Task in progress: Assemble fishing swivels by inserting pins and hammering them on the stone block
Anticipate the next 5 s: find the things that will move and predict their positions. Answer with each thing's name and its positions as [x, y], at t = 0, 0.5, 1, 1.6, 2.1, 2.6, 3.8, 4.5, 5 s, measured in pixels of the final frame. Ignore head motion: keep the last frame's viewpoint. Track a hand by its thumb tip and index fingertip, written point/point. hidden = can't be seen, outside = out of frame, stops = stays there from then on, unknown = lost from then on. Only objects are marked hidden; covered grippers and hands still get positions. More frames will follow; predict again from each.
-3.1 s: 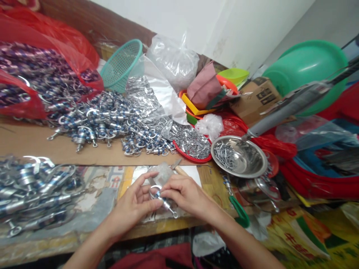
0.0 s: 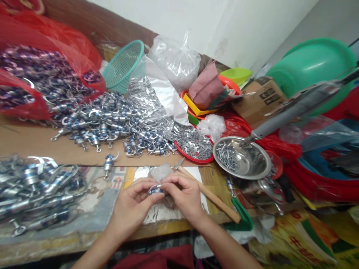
small hammer with wooden handle: [206, 192] [206, 192] [206, 192] [206, 192] [206, 192] [206, 192] [194, 183] [192, 194] [196, 185]
blue and silver swivel with hook: [157, 189] [157, 191] [160, 194] [159, 195] [161, 198] stops
left hand: [162, 192]/[161, 189] [162, 193]/[163, 182] [157, 187]/[159, 189] [160, 195]/[155, 178] [163, 191]/[155, 172] [162, 190]/[155, 169] [161, 192]/[154, 170] [162, 192]/[153, 168] [159, 193]/[160, 192]
right hand: [164, 183]/[162, 187] [161, 188]/[160, 195] [171, 206]/[161, 204] [164, 204]/[160, 200] [199, 152]/[193, 146] [180, 168]/[177, 167] [192, 179]/[189, 172] [199, 212]/[184, 191] [192, 173]/[188, 169]

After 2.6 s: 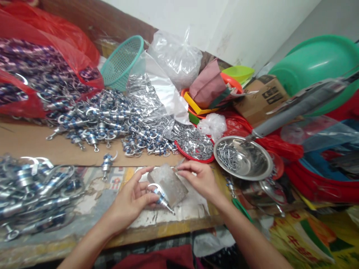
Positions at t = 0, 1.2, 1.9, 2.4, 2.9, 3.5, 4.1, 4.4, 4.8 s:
small hammer with wooden handle: [197, 187] [196, 184] [194, 197] [197, 186] [207, 192] stops
left hand: [162, 192]/[154, 169] [162, 194]/[154, 170] [162, 193]/[152, 169] [159, 194]/[160, 193] [162, 195]/[164, 195] [159, 195]/[161, 181] [162, 195]/[166, 198] [163, 197]/[166, 204] [165, 203]/[164, 189]
right hand: [180, 168]/[177, 167] [193, 179]/[190, 172] [201, 214]/[185, 193] [193, 174]/[189, 169] [196, 152]/[192, 146] [166, 190]/[165, 188] [172, 209]/[166, 201] [177, 210]/[165, 207] [168, 209]/[163, 203]

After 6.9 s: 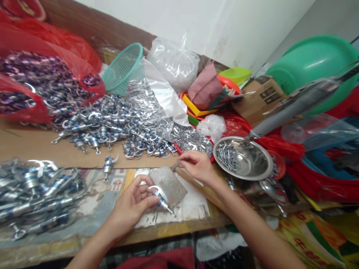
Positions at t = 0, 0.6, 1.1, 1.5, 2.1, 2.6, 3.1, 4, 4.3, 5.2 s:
small hammer with wooden handle: [204, 192] [204, 192] [202, 192] [200, 190] [198, 211] [202, 184] stops
left hand: [160, 197]/[152, 187] [159, 198]/[156, 185] [160, 197]/[165, 195] [161, 197]/[155, 187] [162, 196]/[151, 182] [160, 196]/[162, 196] [163, 198]/[166, 192] [162, 203]/[169, 200] [161, 198]/[162, 200] [163, 200]/[157, 178]
right hand: [183, 161]/[178, 162] [167, 205]/[158, 199] [185, 185]/[178, 175] [195, 193]/[191, 179] [198, 213]/[182, 195] [193, 157]/[188, 154] [200, 150]/[194, 143] [174, 205]/[161, 207] [171, 213]/[163, 208] [191, 159]/[185, 155]

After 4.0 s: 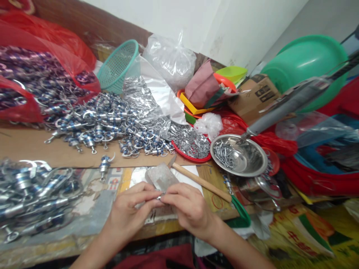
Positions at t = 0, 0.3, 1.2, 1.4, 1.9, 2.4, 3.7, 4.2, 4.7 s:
small hammer with wooden handle: [202, 182] [202, 182] [202, 182] [202, 182] [202, 182] [202, 182] [196, 197] [194, 188] [190, 180]
blue and silver swivel with hook: [160, 198] [162, 198] [158, 197] [158, 198] [158, 194] [157, 195] [158, 196] [148, 191] hidden
left hand: [160, 200]/[167, 197] [158, 195]/[160, 198] [160, 197]/[154, 176] [160, 195]/[156, 174] [159, 194]/[152, 171] [158, 195]/[153, 172] [160, 194]/[152, 171] [143, 192]/[136, 168] [97, 162]/[88, 151]
right hand: [171, 202]/[159, 204] [168, 209]/[160, 205] [188, 157]/[183, 153] [194, 151]/[188, 144] [182, 158]/[178, 158] [167, 190]/[165, 194] [196, 201]/[183, 183] [195, 192]/[190, 176] [183, 173]/[180, 168]

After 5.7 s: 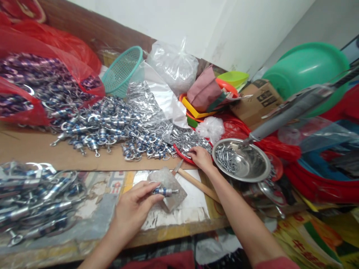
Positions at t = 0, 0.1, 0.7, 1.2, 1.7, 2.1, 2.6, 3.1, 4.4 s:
blue and silver swivel with hook: [164, 192] [165, 193] [157, 192] [159, 197] [161, 198] [161, 200] stops
left hand: [160, 193]/[162, 184] [161, 195]/[162, 185] [163, 197]/[167, 190] [162, 199]/[164, 198] [163, 201]/[163, 197] [163, 203]/[161, 201] [160, 198]/[157, 204] [160, 202]/[157, 211] [162, 198]/[153, 173]
right hand: [189, 154]/[188, 153] [189, 154]/[188, 152] [161, 193]/[155, 196] [167, 197]/[160, 200] [167, 198]/[163, 201] [168, 199]/[164, 200] [172, 214]/[162, 209] [175, 210]/[161, 208] [169, 185]/[165, 189]

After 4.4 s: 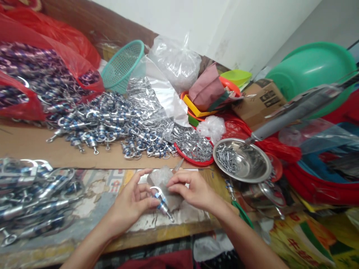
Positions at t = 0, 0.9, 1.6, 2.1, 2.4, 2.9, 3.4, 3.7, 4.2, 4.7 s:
small hammer with wooden handle: [205, 190] [205, 190] [205, 190] [205, 190] [205, 190] [205, 190] [201, 188] [201, 196] [198, 207] [209, 200]
left hand: [162, 198]/[153, 172] [160, 200]/[153, 173] [161, 199]/[152, 172] [161, 199]/[153, 172] [161, 200]/[153, 173] [160, 200]/[152, 173] [162, 199]/[152, 172] [162, 201]/[151, 172] [163, 199]/[153, 173] [163, 198]/[164, 200]
right hand: [170, 185]/[166, 188] [164, 195]/[156, 190] [167, 194]/[161, 186] [165, 194]/[160, 193] [168, 192]/[160, 189] [158, 192]/[153, 195] [193, 186]/[192, 182] [204, 203]/[197, 182] [197, 209]/[190, 190] [198, 150]/[192, 145]

